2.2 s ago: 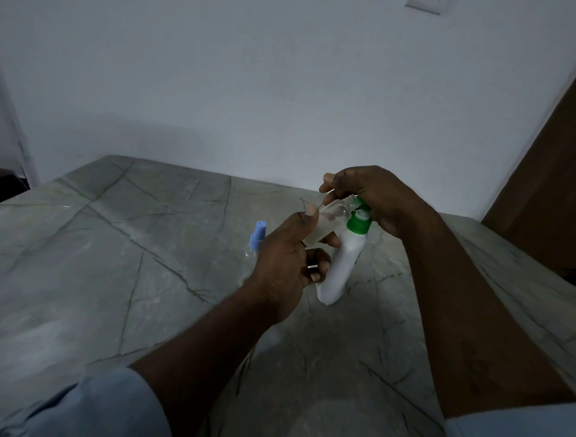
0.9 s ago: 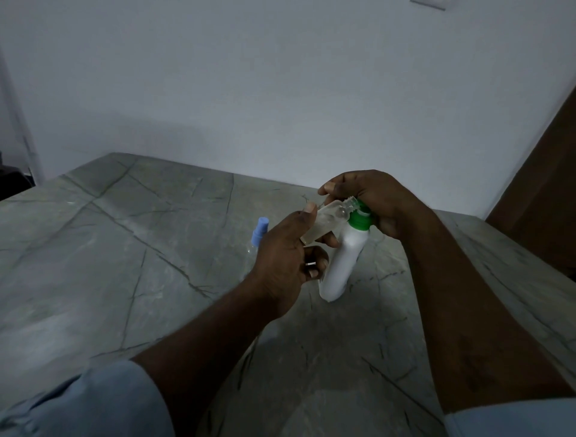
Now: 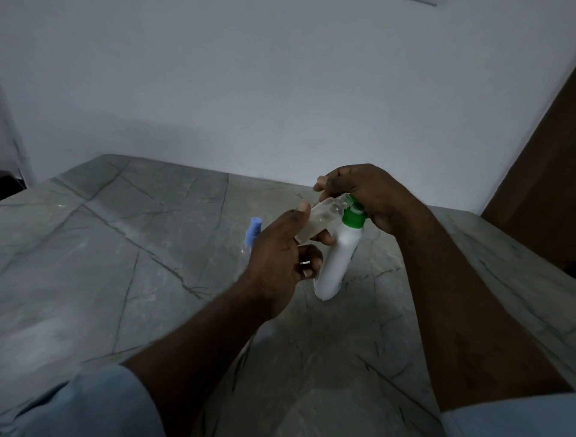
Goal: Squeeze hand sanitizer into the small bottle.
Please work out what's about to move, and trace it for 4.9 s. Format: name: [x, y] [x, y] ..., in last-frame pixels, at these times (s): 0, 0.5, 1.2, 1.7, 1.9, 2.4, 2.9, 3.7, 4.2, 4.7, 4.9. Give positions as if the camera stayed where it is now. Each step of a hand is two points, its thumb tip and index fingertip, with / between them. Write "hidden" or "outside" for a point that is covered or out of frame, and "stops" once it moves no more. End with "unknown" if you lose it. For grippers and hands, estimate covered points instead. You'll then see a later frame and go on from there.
right hand: [326, 187]/[318, 190] [326, 190]/[316, 193] [326, 190]/[316, 193] [324, 176]/[320, 186] [328, 189]/[318, 193] [323, 174]/[322, 182] [325, 194]/[315, 196] [325, 195]/[317, 195] [323, 184]/[320, 184] [320, 184]/[319, 189] [321, 179]/[321, 185]

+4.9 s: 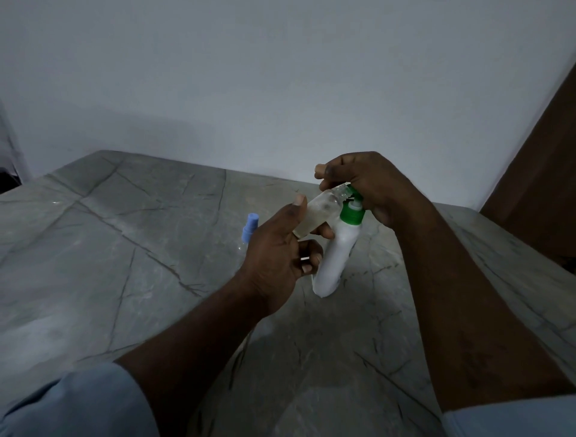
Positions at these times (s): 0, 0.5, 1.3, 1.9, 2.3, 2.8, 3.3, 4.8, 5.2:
right hand: [320, 175]/[319, 181] [322, 189]/[315, 189] [323, 191]/[314, 193] [326, 181]/[315, 184] [320, 189]/[312, 192] [317, 170]/[317, 184] [319, 191]/[311, 196] [323, 186]/[314, 191] [320, 180]/[315, 188]

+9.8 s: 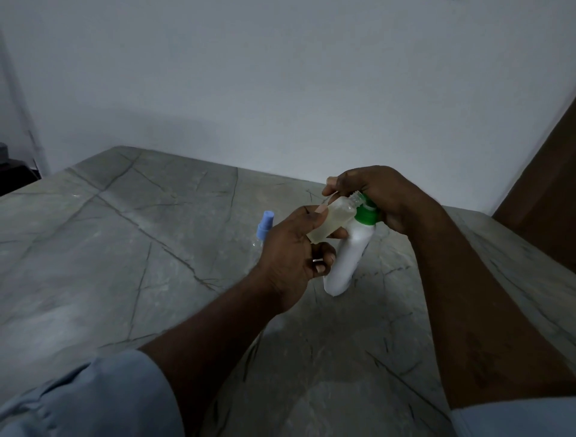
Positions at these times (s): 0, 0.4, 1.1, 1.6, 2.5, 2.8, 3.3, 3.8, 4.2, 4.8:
right hand: [335, 189]/[327, 195] [330, 172]/[329, 188] [330, 185]/[325, 195] [334, 176]/[329, 188] [331, 175]/[328, 190] [335, 177]/[329, 188] [333, 178]/[328, 190] [335, 186]/[326, 192] [333, 173]/[329, 187] [331, 182]/[326, 193]

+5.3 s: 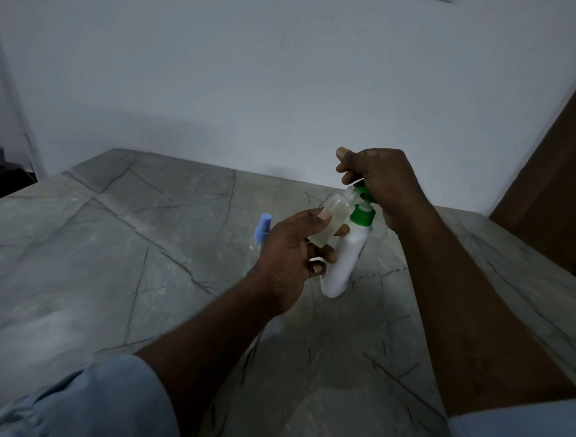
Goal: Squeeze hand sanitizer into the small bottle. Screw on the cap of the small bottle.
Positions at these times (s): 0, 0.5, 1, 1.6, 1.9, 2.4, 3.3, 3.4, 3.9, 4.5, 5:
small clear plastic bottle: [332, 218] [335, 219] [334, 222] [329, 230] [341, 253] [334, 269] [325, 264] [324, 263] [319, 262] stops
white sanitizer bottle with green pump: [347, 250] [349, 250] [349, 250] [351, 248] [366, 243] [367, 244] [374, 244] stops
white spray cap with dip tube: hidden hidden hidden hidden hidden hidden [339, 282] [339, 282] [339, 282] [332, 271] [340, 262]
left hand: [324, 218]/[338, 215] [325, 222]/[341, 218] [332, 228]/[335, 212] [334, 241]/[332, 221] [354, 262]/[343, 237] [345, 285]/[334, 261] [335, 278]/[322, 240] [335, 277]/[320, 240] [331, 273]/[320, 251] [332, 271]/[319, 247] [328, 273]/[317, 255]
right hand: [338, 148]/[338, 171] [403, 122]/[361, 161] [378, 193]/[369, 195] [338, 246]/[361, 213] [346, 256]/[367, 219] [349, 253]/[369, 225] [361, 246]/[392, 230] [370, 237]/[402, 229] [341, 267]/[334, 254] [331, 278]/[325, 257] [337, 269]/[341, 253]

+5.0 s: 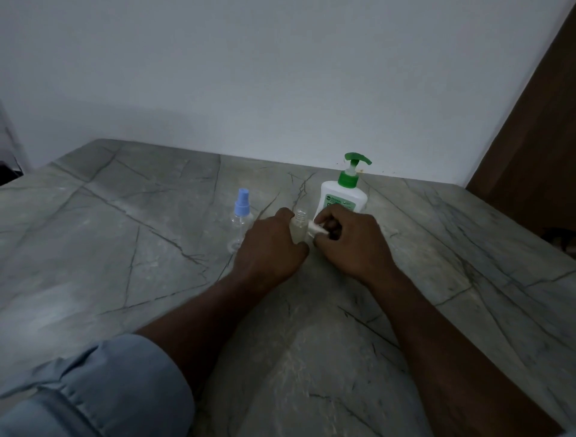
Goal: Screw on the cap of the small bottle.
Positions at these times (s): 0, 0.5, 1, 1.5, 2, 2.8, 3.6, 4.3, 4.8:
small clear plastic bottle: [298, 230] [307, 235] [308, 236] stops
white spray cap with dip tube: [316, 229] [352, 177] [342, 182] [317, 207] stops
left hand: [306, 240]/[296, 225] [319, 247]/[306, 230] [323, 247]/[308, 229] [312, 246]/[312, 229] [315, 244]/[311, 227] stops
right hand: [314, 237]/[317, 222] [345, 189]/[353, 168] [336, 194]/[342, 173] [315, 215]/[321, 194] [310, 221]/[321, 209] [312, 223]/[317, 210] [307, 223]/[319, 217] [308, 220]/[314, 207] [307, 222]/[317, 215]

